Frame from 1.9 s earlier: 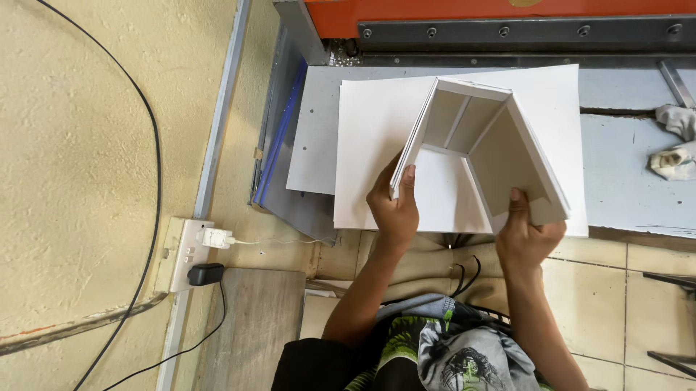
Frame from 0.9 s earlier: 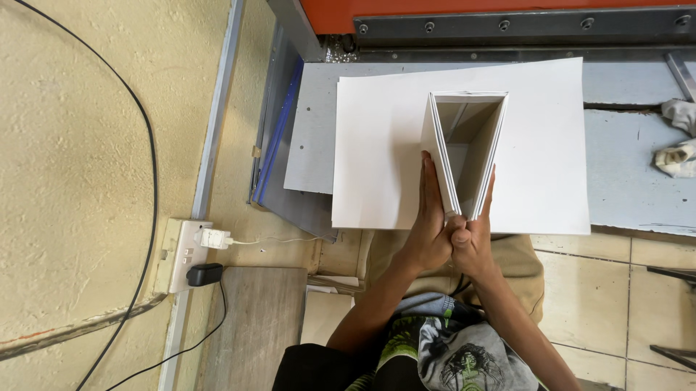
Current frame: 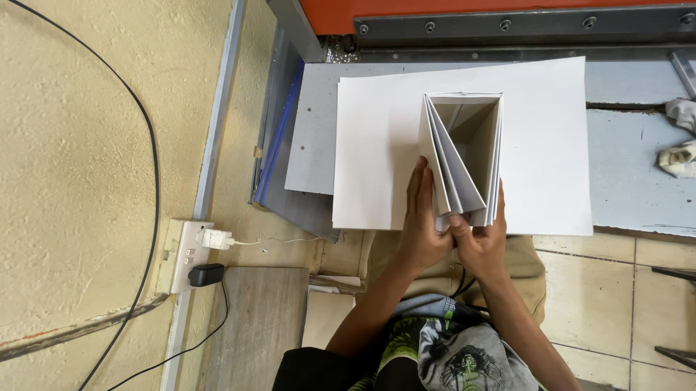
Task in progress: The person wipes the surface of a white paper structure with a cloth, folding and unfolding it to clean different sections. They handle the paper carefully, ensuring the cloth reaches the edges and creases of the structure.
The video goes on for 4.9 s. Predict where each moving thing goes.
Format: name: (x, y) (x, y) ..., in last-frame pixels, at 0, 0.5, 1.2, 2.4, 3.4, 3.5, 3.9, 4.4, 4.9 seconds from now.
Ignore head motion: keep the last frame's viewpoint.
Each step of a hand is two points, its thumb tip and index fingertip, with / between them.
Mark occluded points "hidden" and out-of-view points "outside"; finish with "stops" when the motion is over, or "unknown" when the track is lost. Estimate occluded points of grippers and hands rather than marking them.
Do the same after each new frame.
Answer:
stack of white-wrapped cardboard book covers: (465, 136) (461, 150) (453, 148) (451, 163) (436, 152) stops
crumpled white cloth: (682, 144) (682, 144) (682, 144) (682, 144) (498, 104) (496, 90) (500, 178) (462, 90) (458, 173)
left hand: (466, 217)/(427, 175) (342, 167)/(344, 175) (357, 140)/(346, 129) (341, 191)/(360, 184) (408, 150)/(399, 126) (408, 149)/(399, 126) (409, 150)/(397, 125) (406, 149)/(400, 126) (393, 141)/(392, 123)
right hand: (457, 224)/(497, 180) (603, 171)/(611, 159) (561, 137)/(562, 145) (615, 181)/(585, 176) (472, 139)/(467, 134) (469, 129)/(465, 123) (481, 223)/(476, 213) (444, 132)/(438, 126) (458, 225)/(445, 209)

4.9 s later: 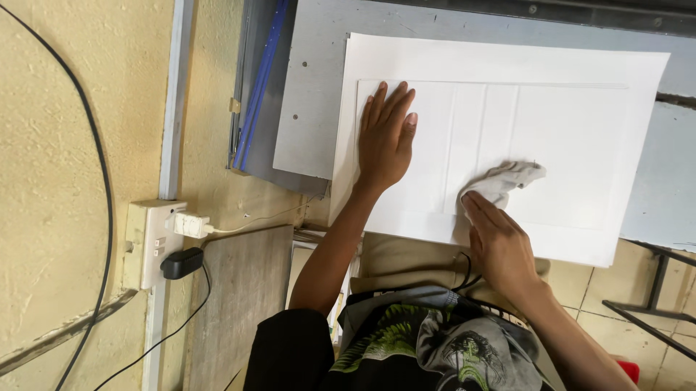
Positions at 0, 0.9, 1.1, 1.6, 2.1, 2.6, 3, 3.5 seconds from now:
crumpled white cloth: (500, 185) (504, 80) (486, 157) (512, 64) (485, 178) (480, 230) (480, 127) (527, 102)
left hand: (415, 123)/(414, 97) (399, 124)/(406, 101) (407, 126)/(412, 103) (403, 130)/(414, 109) (401, 128)/(412, 107) (405, 130)/(413, 109) stops
right hand: (478, 230)/(465, 210) (462, 120)/(451, 114) (454, 201)/(446, 192) (465, 87)/(461, 89) (454, 209)/(446, 203) (467, 240)/(464, 230) (487, 136)/(488, 130) (483, 141)/(483, 134)

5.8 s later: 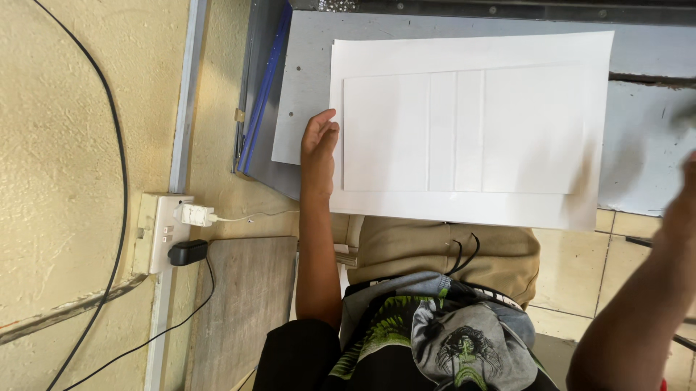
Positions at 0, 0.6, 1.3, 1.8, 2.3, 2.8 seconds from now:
stack of white-wrapped cardboard book covers: (459, 130) (460, 131) (477, 121) (460, 139) (474, 118) (493, 99)
left hand: (335, 133)/(336, 118) (337, 121)/(338, 113) (356, 126)/(361, 104) (355, 142)/(365, 147) (359, 129)/(362, 118) (359, 130)/(364, 112)
right hand: (693, 163)/(693, 156) (571, 162)/(591, 143) (604, 164)/(612, 165) (595, 147)/(585, 141) (610, 148)/(621, 125) (627, 145)/(648, 115)

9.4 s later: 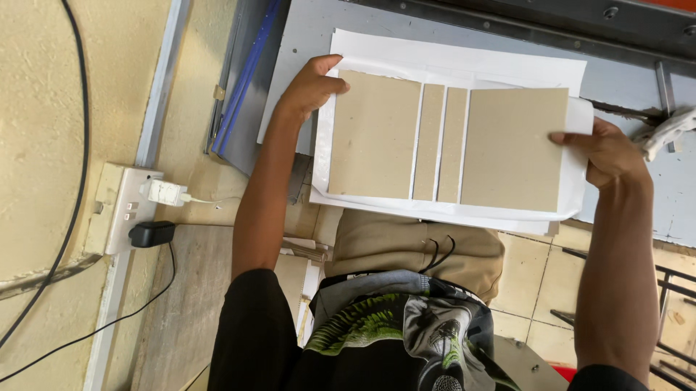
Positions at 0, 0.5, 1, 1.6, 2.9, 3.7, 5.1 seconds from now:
crumpled white cloth: (669, 130) (669, 130) (669, 130) (669, 130) (669, 130) hidden (599, 75)
left hand: (347, 92)/(338, 63) (344, 84)/(360, 72) (353, 75)/(364, 64) (424, 108)/(427, 78) (509, 122)/(528, 93) (505, 122)/(523, 99) (503, 135)/(488, 90)
right hand: (556, 140)/(555, 124) (549, 102)/(560, 82) (520, 130)/(541, 95) (518, 131)/(530, 98) (520, 138)/(538, 106) (633, 124)/(640, 109) (555, 115)/(546, 114)

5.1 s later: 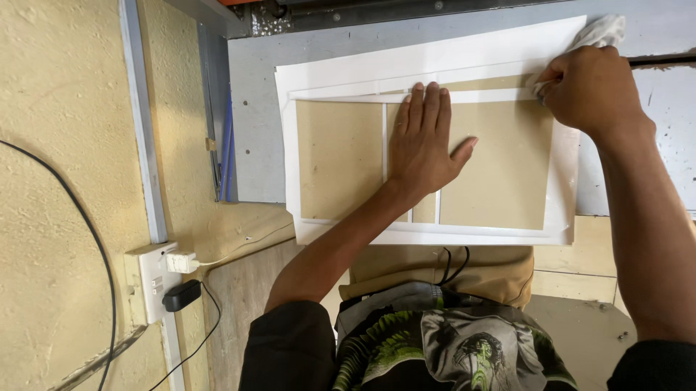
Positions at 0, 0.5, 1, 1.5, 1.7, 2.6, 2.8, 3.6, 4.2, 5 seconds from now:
crumpled white cloth: (593, 38) (493, 53) (462, 45) (444, 48) (413, 49) (371, 56) (411, 49) (296, 50) (279, 51) hidden
cardboard book cover with loose paper edges: (424, 165) (419, 168) (416, 166) (416, 164) (414, 165) (408, 167) (412, 163) (401, 158) (404, 158) (408, 169)
left hand: (476, 145)/(446, 97) (463, 139)/(441, 110) (448, 136)/(435, 117) (421, 133)/(399, 101) (415, 131)/(399, 114) (374, 131)/(355, 114) (374, 142)/(340, 103) (327, 137)/(317, 124) (314, 144)/(323, 142) (389, 254)/(403, 249)
right hand: (549, 95)/(538, 95) (495, 102)/(481, 100) (466, 93)/(455, 91) (430, 98)/(432, 92) (421, 98)/(411, 96) (377, 105)/(369, 106) (418, 103)/(410, 103) (342, 102)/(343, 112) (317, 101)/(315, 112) (587, 42)/(628, 72)

